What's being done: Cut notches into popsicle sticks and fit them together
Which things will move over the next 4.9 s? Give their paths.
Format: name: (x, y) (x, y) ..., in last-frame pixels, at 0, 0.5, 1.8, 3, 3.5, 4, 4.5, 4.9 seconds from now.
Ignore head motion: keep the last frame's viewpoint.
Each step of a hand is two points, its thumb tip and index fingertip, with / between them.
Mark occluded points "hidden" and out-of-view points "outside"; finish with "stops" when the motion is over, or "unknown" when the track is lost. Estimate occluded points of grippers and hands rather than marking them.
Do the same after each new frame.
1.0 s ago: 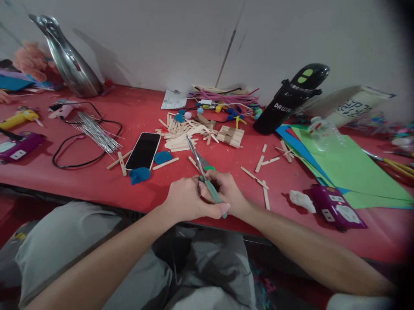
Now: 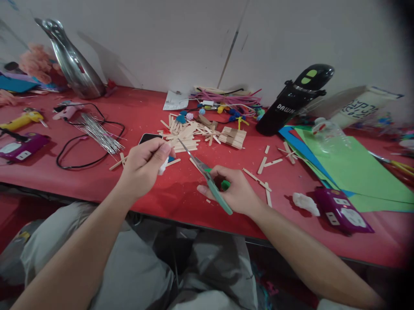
green-handled scissors: (205, 176) (206, 176) (204, 178) (204, 180) stops
wooden popsicle stick: (176, 140) (175, 141) (179, 143) (181, 146) (183, 147) (190, 148) stops
left hand: (167, 146)/(172, 159) (165, 145)/(169, 159) (168, 147)/(170, 161) (172, 153)/(172, 166) (173, 154)/(172, 169) (175, 156)/(174, 171) stops
right hand: (199, 190)/(212, 187) (199, 188)/(214, 189) (198, 192)/(214, 192) (197, 197)/(214, 193) (194, 203)/(212, 197) (201, 197)/(213, 198) (199, 195)/(213, 196) (193, 199)/(205, 195)

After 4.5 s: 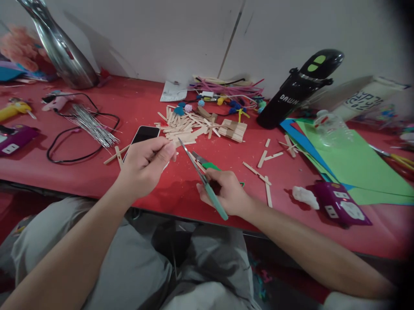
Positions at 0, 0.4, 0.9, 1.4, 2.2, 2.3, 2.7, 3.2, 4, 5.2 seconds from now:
wooden popsicle stick: (188, 139) (189, 140) (197, 150) (198, 150) (200, 149) (199, 149) (196, 148) (191, 141) (195, 148) (196, 149)
left hand: (172, 146)/(171, 163) (173, 149)/(171, 166) (182, 157)/(178, 174) (183, 158)/(180, 175) (186, 157)/(182, 173) (186, 157)/(182, 173) (183, 155)/(180, 173) (175, 150)/(175, 167) (181, 155)/(177, 173) (183, 155)/(176, 175)
right hand: (197, 189)/(212, 190) (191, 193)/(204, 189) (192, 196)/(203, 189) (191, 190)/(204, 188) (192, 189)/(204, 189) (192, 189)/(205, 189) (190, 193)/(201, 188) (194, 195)/(196, 185) (195, 193)/(197, 185) (191, 188)/(202, 188)

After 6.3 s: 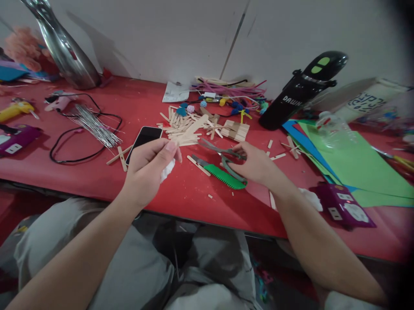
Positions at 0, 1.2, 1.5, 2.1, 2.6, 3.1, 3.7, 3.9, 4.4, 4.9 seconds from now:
wooden popsicle stick: (186, 134) (225, 161) (225, 161) (225, 161) (223, 162) (220, 164) (219, 170) (218, 170) (205, 172) (204, 175)
crumpled white tissue: (168, 170) (197, 193) (197, 192) (198, 193) hidden hidden (195, 192) (193, 194) (187, 186) (189, 186)
left hand: (175, 142)/(178, 163) (211, 169)/(208, 188) (211, 169)/(206, 190) (212, 168)/(208, 188) (211, 173)/(209, 188) (208, 175)/(202, 191) (208, 175)/(197, 193) (210, 175)/(200, 193) (205, 159)/(194, 187) (206, 161)/(190, 187)
right hand: (225, 161)/(231, 154) (220, 171)/(214, 172) (220, 171)/(216, 176) (220, 171)/(216, 174) (220, 170)/(215, 175) (215, 169)/(215, 172) (216, 174)/(218, 171) (216, 176)/(219, 170) (213, 176)/(206, 176) (210, 178)/(216, 192)

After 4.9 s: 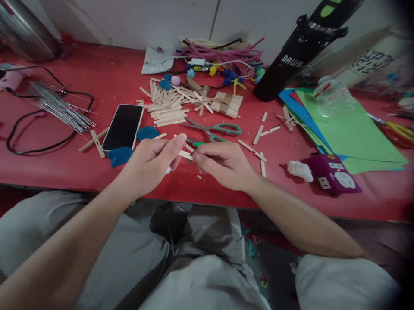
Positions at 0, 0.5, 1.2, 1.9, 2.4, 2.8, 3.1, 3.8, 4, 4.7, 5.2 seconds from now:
green-handled scissors: (212, 130) (212, 130) (212, 130) (212, 130) (213, 133) (213, 136) (213, 135) (220, 118) (223, 115) (230, 109) (222, 109)
wooden popsicle stick: (186, 155) (187, 168) (188, 170) (187, 150) (180, 142) (176, 137) (176, 136) (172, 120) (172, 118) (196, 140) (188, 128)
crumpled white tissue: (169, 170) hidden hidden hidden (158, 157) (156, 155) (156, 154) (157, 151) (158, 152) (164, 154) (168, 155)
left hand: (186, 138)/(170, 170) (188, 142)/(168, 167) (187, 145)/(172, 170) (178, 133)/(168, 157) (175, 139)/(163, 158) (167, 129)/(161, 153) (167, 129)/(161, 152) (163, 130)/(164, 145) (163, 130)/(162, 143) (184, 150)/(180, 151) (175, 133)/(175, 148)
right hand: (193, 158)/(201, 173) (186, 168)/(198, 186) (189, 171)/(200, 186) (189, 156)/(190, 163) (222, 134)/(219, 131) (225, 142)/(220, 131) (223, 149)/(222, 140) (223, 133)/(233, 124) (219, 129)/(229, 121) (209, 129)/(217, 135) (204, 129)/(219, 130)

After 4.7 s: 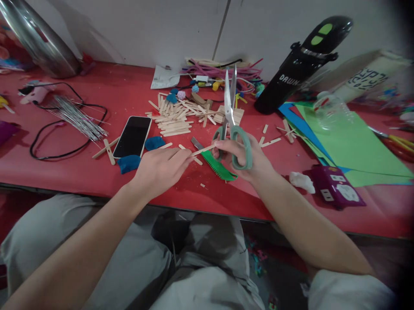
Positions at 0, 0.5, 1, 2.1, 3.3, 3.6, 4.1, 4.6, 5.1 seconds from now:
green-handled scissors: (232, 125) (225, 126) (203, 157) (198, 159) (199, 160) (197, 159) stops
wooden popsicle stick: (201, 151) (193, 140) (162, 118) (164, 116) (164, 116) (164, 115) (164, 116) stops
crumpled white tissue: (171, 162) (175, 164) (153, 149) (154, 150) stops
left hand: (190, 159)/(185, 160) (182, 144)/(181, 158) (151, 121)/(157, 141) (152, 120)/(158, 143) (154, 121)/(158, 145) (153, 121)/(158, 144) (154, 122)/(158, 145) stops
right hand: (213, 141)/(220, 146) (208, 142)/(222, 142) (193, 175)/(208, 170) (191, 174)/(208, 171) (190, 177)/(207, 171) (191, 177)/(208, 171) (190, 176)/(207, 172) (189, 176)/(206, 175) (190, 176)/(208, 177)

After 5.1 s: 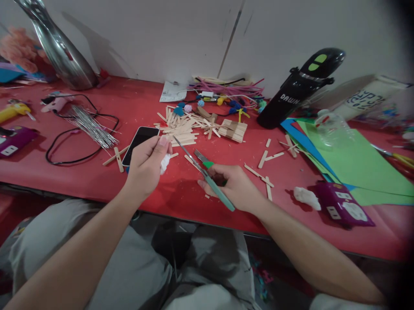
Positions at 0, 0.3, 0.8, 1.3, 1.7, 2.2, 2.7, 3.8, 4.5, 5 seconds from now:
wooden popsicle stick: (176, 133) (176, 133) (176, 133) (176, 133) (176, 132) (176, 131) (178, 131) (191, 141) (197, 147) (200, 150)
crumpled white tissue: (165, 163) (165, 163) (164, 163) (165, 163) (164, 162) (164, 161) (164, 162) (171, 172) (174, 176) (176, 177)
left hand: (168, 136)/(170, 157) (167, 137)/(169, 158) (167, 138)/(168, 159) (165, 140)/(169, 159) (166, 139)/(168, 157) (165, 138)/(168, 154) (166, 139)/(168, 157) (176, 147)/(175, 167) (181, 151)/(179, 169) (183, 155)/(181, 171)
right hand: (196, 186)/(213, 188) (197, 188)/(212, 188) (200, 189)/(211, 188) (202, 189)/(211, 188) (199, 187)/(213, 189) (196, 185)/(211, 188) (196, 189)/(216, 187) (193, 193)/(207, 184) (193, 191)/(207, 183) (193, 196)/(207, 185)

